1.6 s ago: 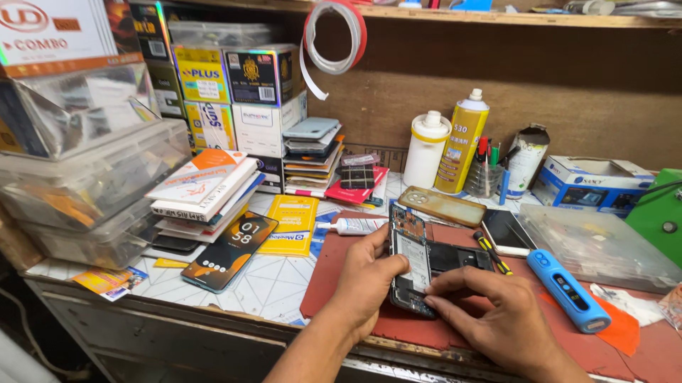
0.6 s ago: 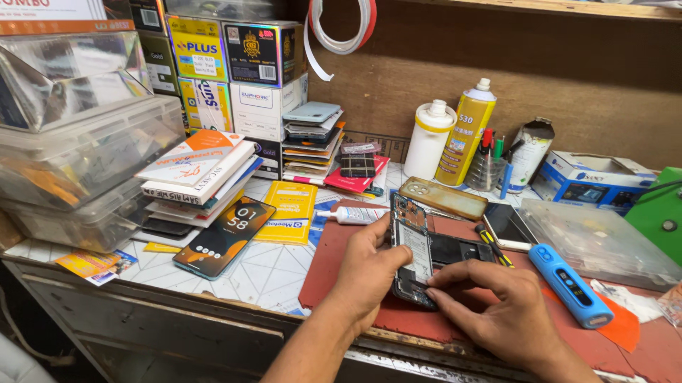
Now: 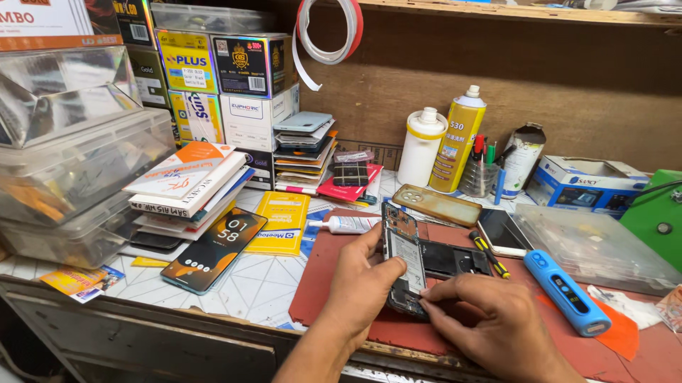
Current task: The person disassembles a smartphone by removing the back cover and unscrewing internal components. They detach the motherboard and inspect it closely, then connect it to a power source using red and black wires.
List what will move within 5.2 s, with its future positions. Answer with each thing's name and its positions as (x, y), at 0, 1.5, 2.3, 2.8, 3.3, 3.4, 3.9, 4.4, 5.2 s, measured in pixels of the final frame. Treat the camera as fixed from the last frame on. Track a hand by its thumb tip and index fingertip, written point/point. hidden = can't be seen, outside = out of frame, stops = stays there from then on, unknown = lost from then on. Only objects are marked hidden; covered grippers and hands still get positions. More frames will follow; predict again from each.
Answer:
left hand: (405, 263)/(413, 233) (402, 268)/(394, 222) (400, 269)/(390, 218) (399, 265)/(402, 217) (402, 270)/(410, 247) (406, 273)/(409, 245) (404, 257)/(408, 245) (404, 257)/(409, 244) (387, 239)/(407, 244)
right hand: (433, 310)/(434, 296) (428, 306)/(431, 285) (436, 313)/(432, 291) (422, 323)/(432, 292) (418, 323)/(435, 289) (418, 322)/(436, 288) (414, 323)/(433, 289) stops

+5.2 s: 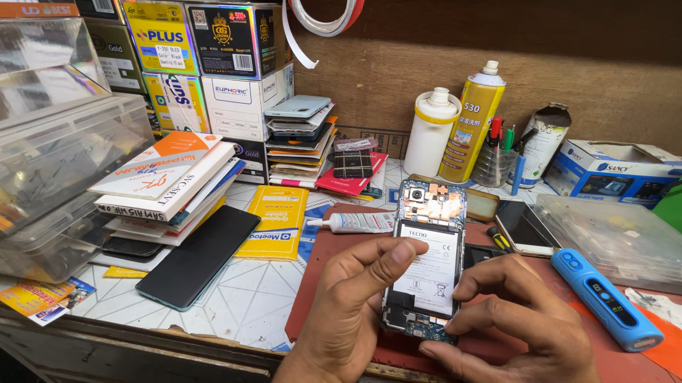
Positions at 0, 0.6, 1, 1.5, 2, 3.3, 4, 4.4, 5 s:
small blue circuit board: (432, 329) (432, 330) (435, 329) (438, 328) (440, 326) (439, 318) (435, 315) (433, 313) (440, 313)
left hand: (398, 248)/(422, 252) (377, 230)/(422, 251) (357, 224)/(421, 244) (367, 227)/(419, 242) (384, 231)/(423, 245) (389, 236)/(418, 237) (423, 282)/(428, 242) (407, 290)/(415, 237) (411, 291)/(415, 236)
right hand: (431, 350)/(454, 330) (430, 349)/(445, 313) (430, 353)/(427, 309) (430, 347)/(445, 251) (429, 343)/(437, 260) (432, 337)/(442, 276) (435, 302)/(445, 274) (446, 311)/(454, 284) (443, 332)/(445, 296)

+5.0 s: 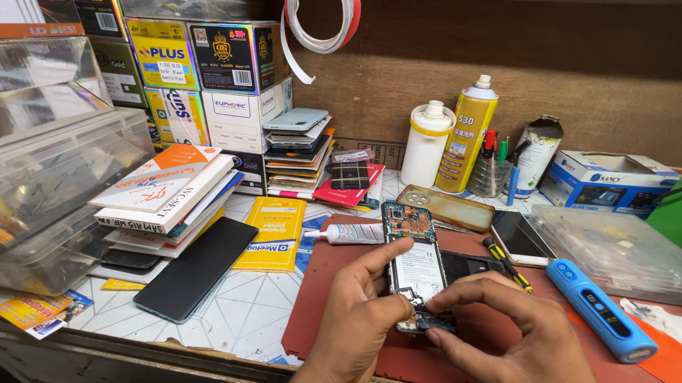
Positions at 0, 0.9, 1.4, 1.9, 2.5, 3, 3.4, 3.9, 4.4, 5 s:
small blue circuit board: (436, 322) (435, 320) (435, 328) (438, 326) (436, 317) (442, 313) (436, 315) (462, 300) (457, 318) (451, 329)
left hand: (408, 301)/(411, 246) (412, 305)/(410, 242) (414, 314)/(423, 248) (415, 310)/(418, 244) (403, 295)/(400, 239) (400, 293)/(396, 236) stops
right hand: (440, 341)/(440, 305) (437, 336)/(455, 287) (435, 347)/(458, 289) (440, 343)/(465, 285) (448, 334)/(467, 309) (460, 341)/(477, 319) (447, 334)/(450, 304) (477, 308)/(476, 293) (477, 336)/(472, 316) (467, 342)/(459, 316)

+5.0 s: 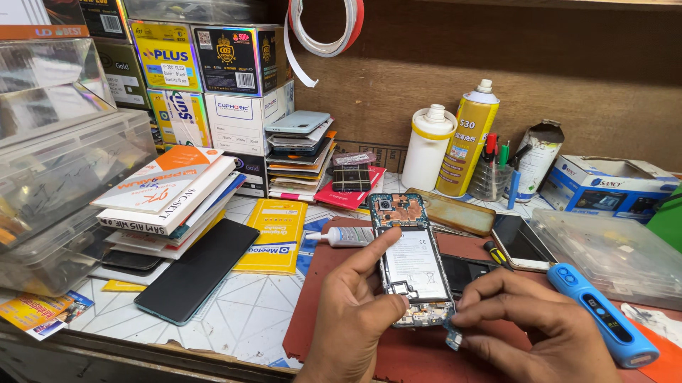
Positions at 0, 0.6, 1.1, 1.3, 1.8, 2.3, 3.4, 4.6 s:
opened smartphone with exposed battery: (409, 261) (408, 260) (410, 261) (411, 262) (413, 261) (412, 261) (402, 257) (351, 271)
small blue circuit board: (453, 333) (443, 320) (438, 318) (440, 319) (440, 320) (443, 314) (440, 341) (450, 341)
left hand: (401, 301)/(400, 236) (401, 300)/(398, 234) (401, 302)/(400, 235) (401, 303)/(400, 235) (402, 302)/(401, 236) (404, 302)/(400, 235) (410, 296)/(391, 232) (343, 256)/(344, 237)
right hand: (469, 346)/(461, 320) (459, 348)/(473, 310) (462, 340)/(477, 314) (459, 341)/(475, 314) (459, 338)/(474, 315) (466, 334)/(457, 311) (457, 352)/(458, 341) (474, 351)/(471, 333)

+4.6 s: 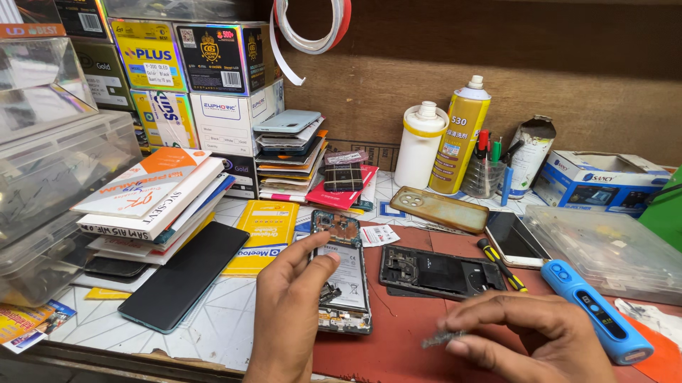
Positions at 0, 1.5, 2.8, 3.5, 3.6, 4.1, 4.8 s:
opened smartphone with exposed battery: (340, 271) (333, 278) (330, 280) stops
small blue circuit board: (442, 339) (444, 339) (441, 326) (465, 329) stops
left hand: (332, 257)/(334, 237) (329, 253)/(316, 234) (350, 274)/(308, 244) (447, 341)/(447, 317) (448, 342)/(447, 320) stops
right hand: (466, 349)/(462, 331) (465, 345)/(455, 321) (463, 344)/(454, 313) (485, 353)/(479, 319) stops

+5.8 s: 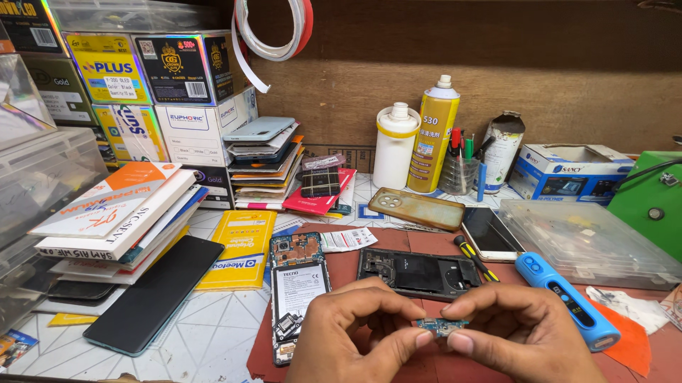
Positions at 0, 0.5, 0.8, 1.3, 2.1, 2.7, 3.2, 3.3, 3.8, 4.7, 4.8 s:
small blue circuit board: (441, 327) (447, 334) (449, 339) (450, 338) (452, 338) (449, 336) (448, 333) (448, 334) (447, 333) (451, 342) (451, 342)
left hand: (423, 339)/(419, 326) (430, 348)/(426, 332) (430, 351)/(426, 336) (433, 350)/(429, 334) (434, 351)/(430, 334) (432, 350)/(429, 332) (432, 347)/(425, 325) (432, 347)/(424, 324) (430, 348)/(420, 329) (424, 355)/(420, 344) (424, 355)/(420, 344)
right hand: (462, 344)/(458, 317) (465, 352)/(458, 322) (466, 358)/(457, 329) (467, 355)/(461, 328) (467, 357)/(463, 325) (464, 358)/(451, 323) (461, 356)/(452, 322) (459, 356)/(452, 320) (454, 354)/(450, 327) (455, 361)/(453, 341) (456, 361)/(453, 341)

